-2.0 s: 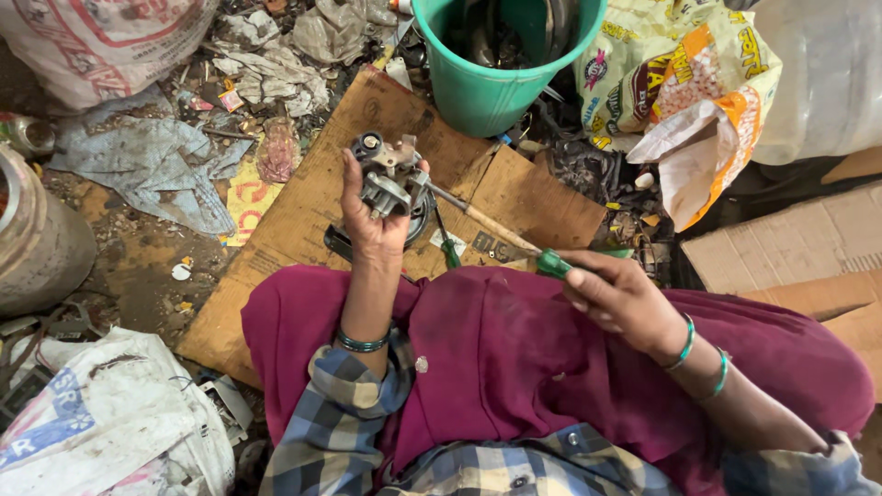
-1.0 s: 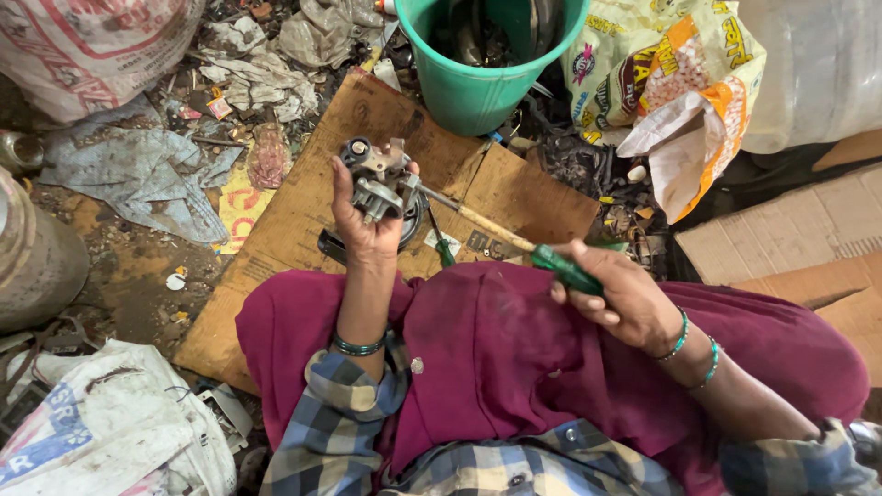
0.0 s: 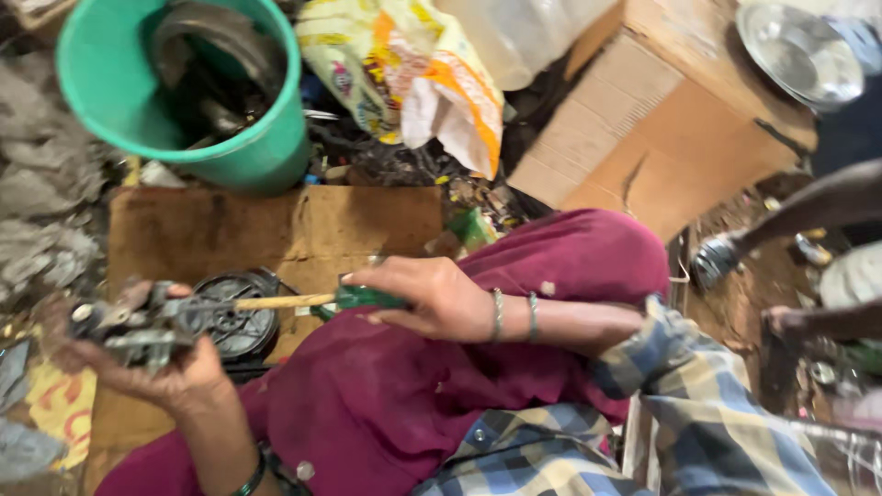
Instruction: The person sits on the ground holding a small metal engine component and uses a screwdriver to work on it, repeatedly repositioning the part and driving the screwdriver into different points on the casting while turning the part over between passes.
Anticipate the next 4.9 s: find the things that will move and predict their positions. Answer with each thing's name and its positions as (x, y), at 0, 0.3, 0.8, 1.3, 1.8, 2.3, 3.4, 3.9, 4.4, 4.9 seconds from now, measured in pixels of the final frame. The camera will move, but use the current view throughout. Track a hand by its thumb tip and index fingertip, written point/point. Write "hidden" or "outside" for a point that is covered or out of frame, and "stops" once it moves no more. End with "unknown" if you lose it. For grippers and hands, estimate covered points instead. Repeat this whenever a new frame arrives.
grey metal carburetor: (135, 328) (128, 337) hidden hidden hidden (147, 318) (194, 276) (188, 279) (180, 291) (184, 290)
long green-handled screwdriver: (303, 300) (306, 308) hidden hidden hidden (311, 301) (334, 265) (338, 265) (343, 274) (341, 272)
left hand: (70, 353)/(95, 323) (105, 335)/(93, 309) (645, 392)/(680, 374) (635, 390)/(671, 389) (655, 393)/(683, 392) (168, 283)/(165, 256) (129, 287)/(149, 260) (121, 294)/(144, 264) (118, 304)/(132, 274) (115, 303)/(131, 275)
right hand: (379, 329)/(360, 282) (373, 291)/(355, 303) (364, 297)/(363, 291) (370, 304)/(352, 283) (362, 300)/(348, 295) (379, 307)/(353, 281) (394, 280)/(364, 246) (400, 276)/(378, 249) (401, 284)/(379, 262) (400, 260)/(380, 267)

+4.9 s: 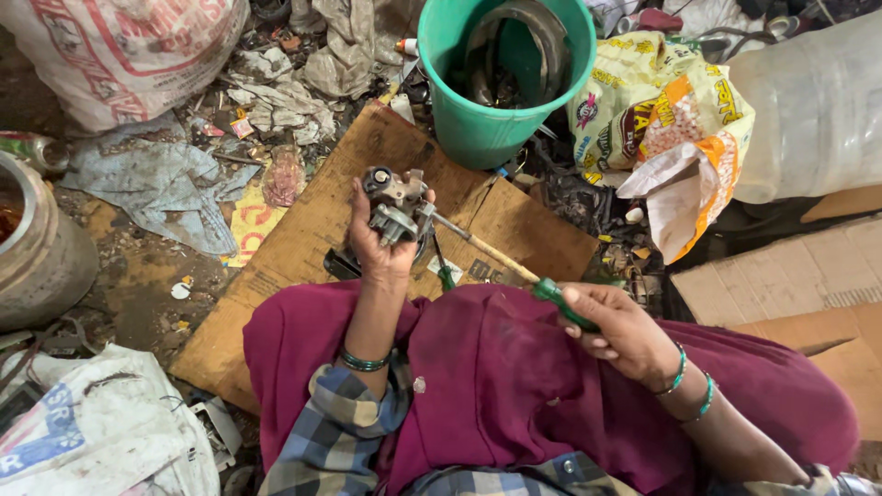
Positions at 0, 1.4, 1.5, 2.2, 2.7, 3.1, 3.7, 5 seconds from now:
grey metal carburetor: (395, 205) (386, 196) (387, 196) (403, 201) (397, 200) (402, 198) (416, 204) (395, 194)
long green-handled screwdriver: (514, 267) (509, 268) (509, 269) (517, 259) (528, 255) (524, 259) (512, 264) (517, 263)
left hand: (352, 185)/(374, 173) (342, 185)/(369, 167) (344, 184)/(373, 166) (366, 186)/(389, 171) (353, 185)/(387, 172) (359, 184)/(389, 171) (380, 180)/(407, 172) (350, 180)/(380, 162)
right hand: (574, 290)/(545, 284) (552, 304)/(550, 272) (552, 304)/(550, 272) (563, 298)/(565, 262) (578, 291)/(573, 270) (569, 294)/(571, 271) (561, 308)/(564, 271) (562, 306)/(565, 272)

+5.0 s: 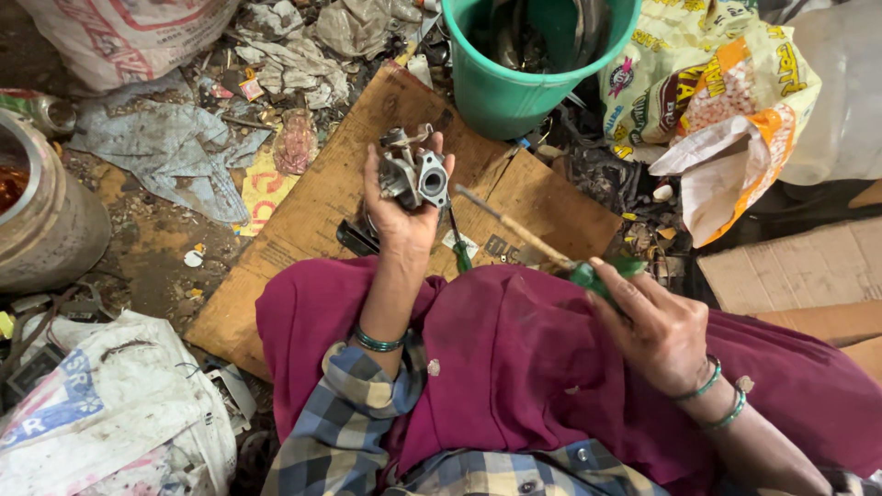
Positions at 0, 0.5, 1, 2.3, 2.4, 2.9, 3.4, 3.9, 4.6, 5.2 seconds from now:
grey metal carburetor: (412, 168) (422, 173) (493, 214) (445, 179) stops
long green-handled screwdriver: (543, 248) (527, 261) (573, 218) (539, 246) (539, 244) (558, 233) (559, 236) (546, 249) (539, 259) (545, 260)
left hand: (365, 152)/(397, 133) (383, 149)/(412, 141) (468, 173)/(490, 177) (414, 154)/(442, 148) (416, 155)/(441, 150) (423, 154)/(444, 147) (419, 153)/(440, 145) (413, 153)/(432, 145) (414, 153)/(436, 144) (417, 153)/(441, 145)
right hand: (589, 296)/(596, 261) (579, 306)/(580, 270) (609, 270)/(622, 238) (587, 293)/(586, 256) (588, 291)/(587, 256) (600, 280)/(601, 244) (603, 282)/(603, 246) (592, 299)/(590, 261) (592, 308)/(588, 270) (595, 308)/(591, 269)

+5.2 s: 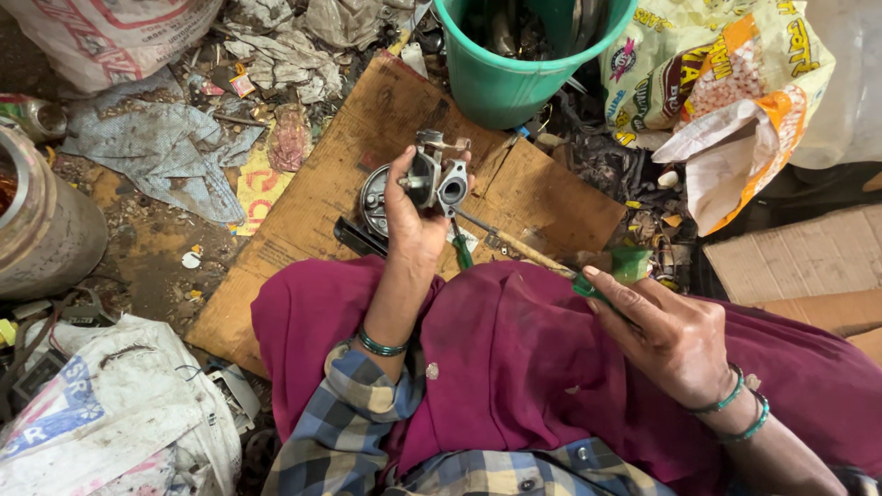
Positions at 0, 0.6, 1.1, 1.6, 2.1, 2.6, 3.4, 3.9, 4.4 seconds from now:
grey metal carburetor: (437, 172) (452, 184) (446, 183) (447, 183) (454, 178) (449, 171) (468, 172) (467, 168) (461, 162)
long green-handled screwdriver: (540, 259) (552, 249) (549, 249) (545, 253) (556, 248) (570, 232) (677, 241) (569, 233) (561, 221)
left hand: (407, 149)/(433, 140) (432, 156)/(442, 159) (425, 154)/(437, 156) (427, 155)/(437, 159) (442, 155)/(437, 145) (421, 155)/(427, 143) (413, 153)/(447, 137) (408, 152)/(445, 133) (460, 171)/(440, 127)
right hand: (593, 308)/(588, 268) (605, 299)/(601, 263) (602, 301)/(598, 263) (594, 303)/(591, 265) (595, 292)/(594, 253) (621, 282)/(631, 244) (634, 258)/(651, 218) (588, 282)/(606, 235) (596, 277)/(604, 245)

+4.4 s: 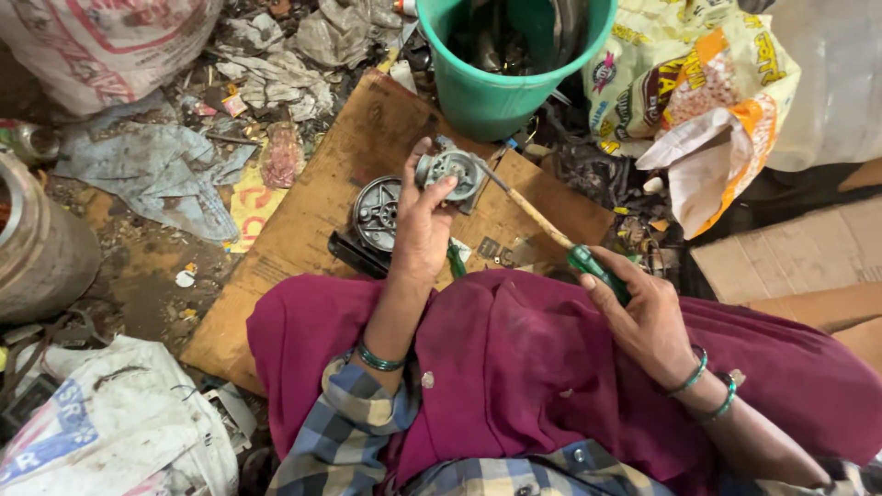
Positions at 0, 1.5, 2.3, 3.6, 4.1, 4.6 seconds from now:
grey metal carburetor: (451, 175) (441, 166) (497, 202) (539, 238) (477, 215) (444, 192)
long green-handled screwdriver: (549, 229) (568, 233) (611, 216) (598, 197) (559, 218) (543, 267)
left hand: (449, 183)/(429, 142) (455, 183)/(415, 137) (507, 220)/(481, 162) (498, 229)/(534, 221) (444, 190)/(481, 193) (419, 175)/(449, 173)
right hand: (585, 282)/(591, 250) (611, 265)/(622, 233) (586, 277)/(592, 262) (561, 253)/(565, 245) (574, 290)/(573, 241) (588, 318)/(576, 273)

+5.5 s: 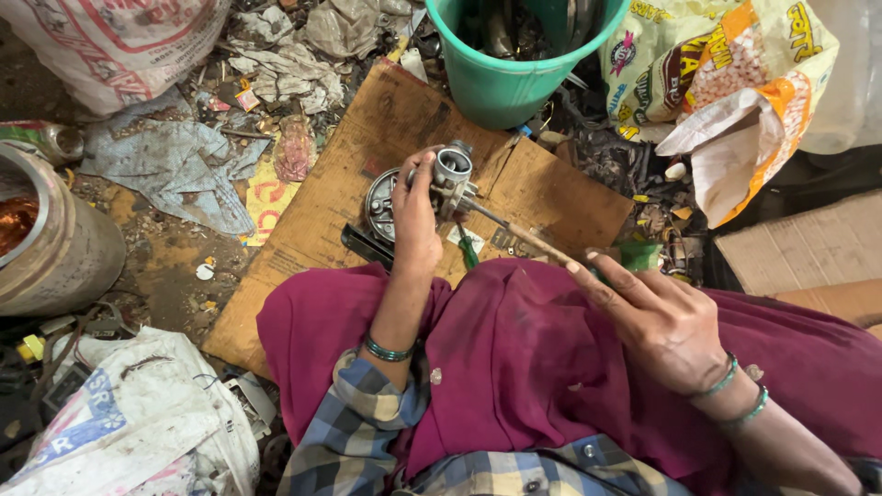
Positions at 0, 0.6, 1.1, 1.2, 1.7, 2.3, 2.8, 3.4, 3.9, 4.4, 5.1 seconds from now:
grey metal carburetor: (451, 179) (447, 179) (449, 171) (450, 172) (442, 183) (440, 180) (438, 193) (442, 203) (437, 200) stops
long green-handled screwdriver: (549, 251) (561, 234) (558, 236) (565, 227) (551, 244) (556, 257) (641, 208) (543, 267) (540, 265) (564, 255) outside
left hand: (425, 157)/(440, 152) (424, 158)/(423, 145) (433, 160)/(421, 152) (433, 159)/(421, 151) (415, 163)/(425, 163) (414, 165)/(410, 165) (423, 169)/(423, 165) (418, 165)/(431, 165) (409, 165)/(433, 168) (407, 166)/(437, 177) (406, 166)/(441, 180)
right hand: (606, 303)/(576, 265) (606, 281)/(609, 239) (603, 286)/(602, 240) (605, 283)/(605, 237) (596, 290)/(594, 245) (594, 297)/(590, 255) (660, 267)/(680, 225) (585, 312)/(585, 273) (581, 313)/(580, 271) (601, 291)/(608, 250) outside

